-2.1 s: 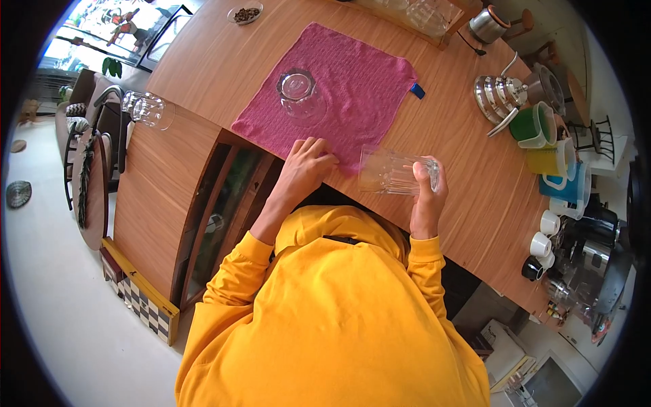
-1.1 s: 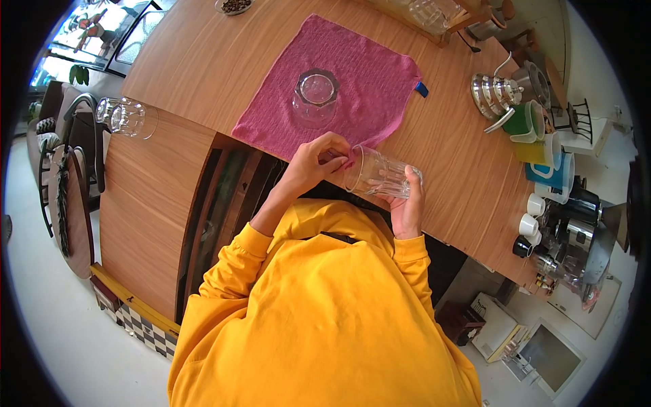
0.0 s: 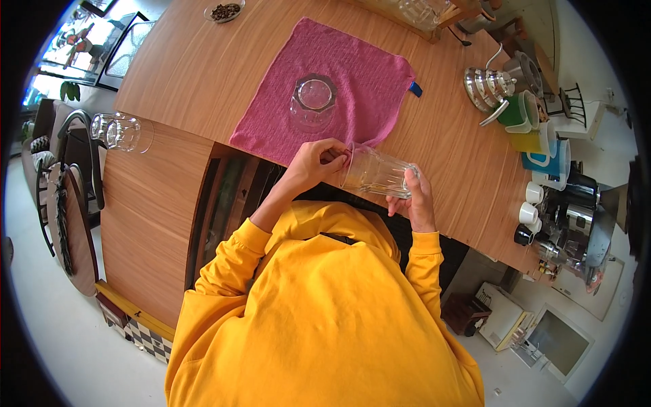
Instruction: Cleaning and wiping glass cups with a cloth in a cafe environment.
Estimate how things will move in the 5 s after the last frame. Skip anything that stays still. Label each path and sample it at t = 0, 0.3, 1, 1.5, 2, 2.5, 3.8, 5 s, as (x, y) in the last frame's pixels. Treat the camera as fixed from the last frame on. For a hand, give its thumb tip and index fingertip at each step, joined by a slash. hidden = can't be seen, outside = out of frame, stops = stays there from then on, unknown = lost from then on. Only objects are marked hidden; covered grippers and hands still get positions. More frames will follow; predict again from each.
right hand: (407, 170)/(398, 165) (403, 175)/(402, 158) (403, 175)/(400, 156) (405, 172)/(401, 155) (406, 174)/(404, 151) (401, 175)/(406, 148) (403, 170)/(401, 152) (419, 165)/(408, 158)

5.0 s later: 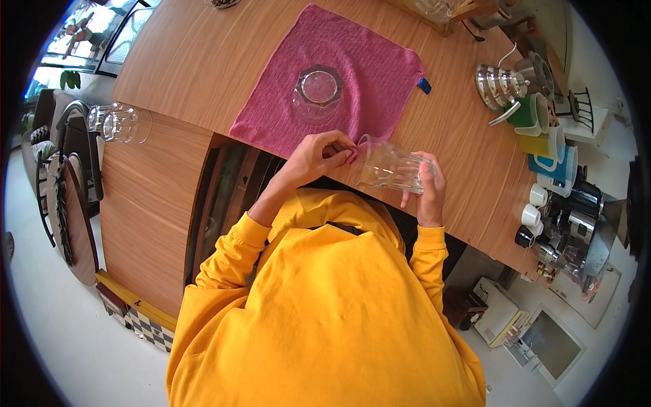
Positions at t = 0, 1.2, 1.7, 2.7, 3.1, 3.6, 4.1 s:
clear faceted drinking glass: (395, 169) (445, 175) (451, 190) (419, 197) (253, 177) (152, 139) (154, 131)
left hand: (350, 154)/(352, 148) (403, 104)/(402, 76) (388, 144)/(387, 121) (354, 187)/(355, 158) (256, 207)/(225, 154) (183, 157)/(152, 142) (185, 155)/(159, 137)
right hand: (426, 163)/(414, 154) (480, 182)/(459, 166) (485, 194)/(467, 177) (459, 200)/(445, 176) (243, 182)/(249, 140) (152, 148)/(140, 116) (153, 139)/(138, 108)

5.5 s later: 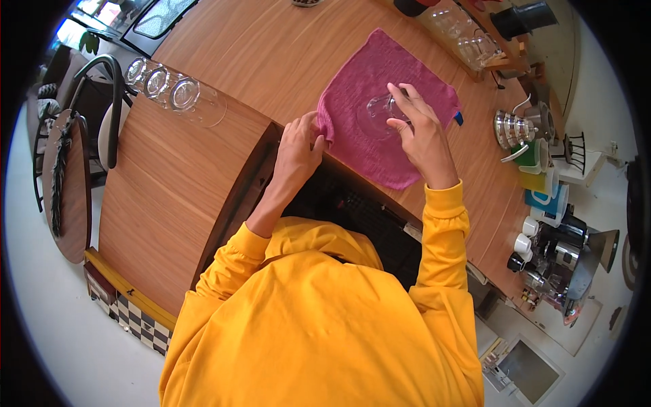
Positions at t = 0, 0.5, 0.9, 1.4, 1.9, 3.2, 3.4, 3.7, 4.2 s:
clear faceted drinking glass: (384, 112) (392, 111) (398, 132) stops
pink cloth with blue tag: (384, 105) (388, 104) (394, 104) (402, 102) stops
left hand: (322, 137)/(320, 117) (337, 123)/(320, 118) (339, 123)/(345, 115) (357, 132)/(361, 125) (354, 122)/(357, 118) (358, 127)/(362, 126) (357, 128)/(360, 126) (359, 129)/(362, 127) (360, 131)/(364, 129)
right hand: (388, 115)/(398, 84) (380, 112)/(401, 81) (425, 129)/(422, 119) (424, 136)/(419, 129) (408, 152)/(422, 129) (420, 143)/(425, 129) (416, 149)/(421, 128) (420, 144)/(428, 129) (419, 145)/(427, 129)

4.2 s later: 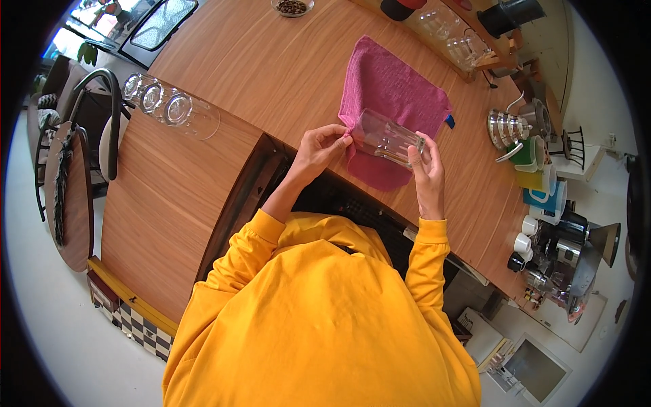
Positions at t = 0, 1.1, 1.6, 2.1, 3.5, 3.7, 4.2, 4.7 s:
clear faceted drinking glass: (390, 139) (387, 139) (385, 142) (397, 138) (222, 133) (230, 132) stops
left hand: (350, 138)/(354, 136) (351, 141)/(355, 138) (346, 133)/(350, 134) (305, 149)/(302, 141) (249, 154)/(224, 137) stops
right hand: (409, 150)/(417, 133) (408, 153)/(414, 128) (394, 163)/(404, 138) (414, 156)/(428, 136) (231, 146)/(222, 102) (240, 147)/(234, 99) (244, 144)/(237, 103) (244, 142)/(235, 101)

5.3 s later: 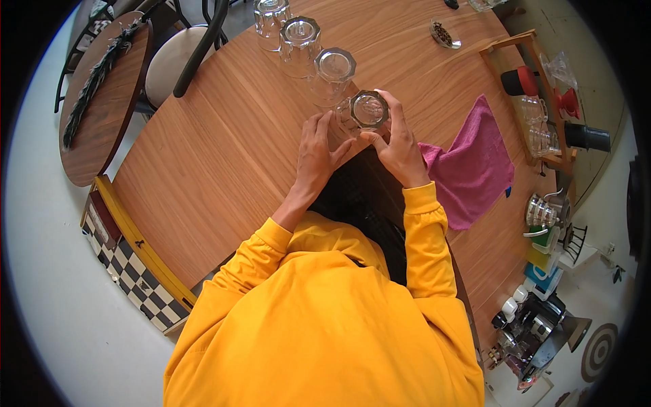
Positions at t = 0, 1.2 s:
clear faceted drinking glass: (361, 114) (348, 111)
left hand: (351, 139)/(332, 112) (411, 162)/(418, 154)
right hand: (364, 131)/(381, 91) (464, 233)/(464, 231)

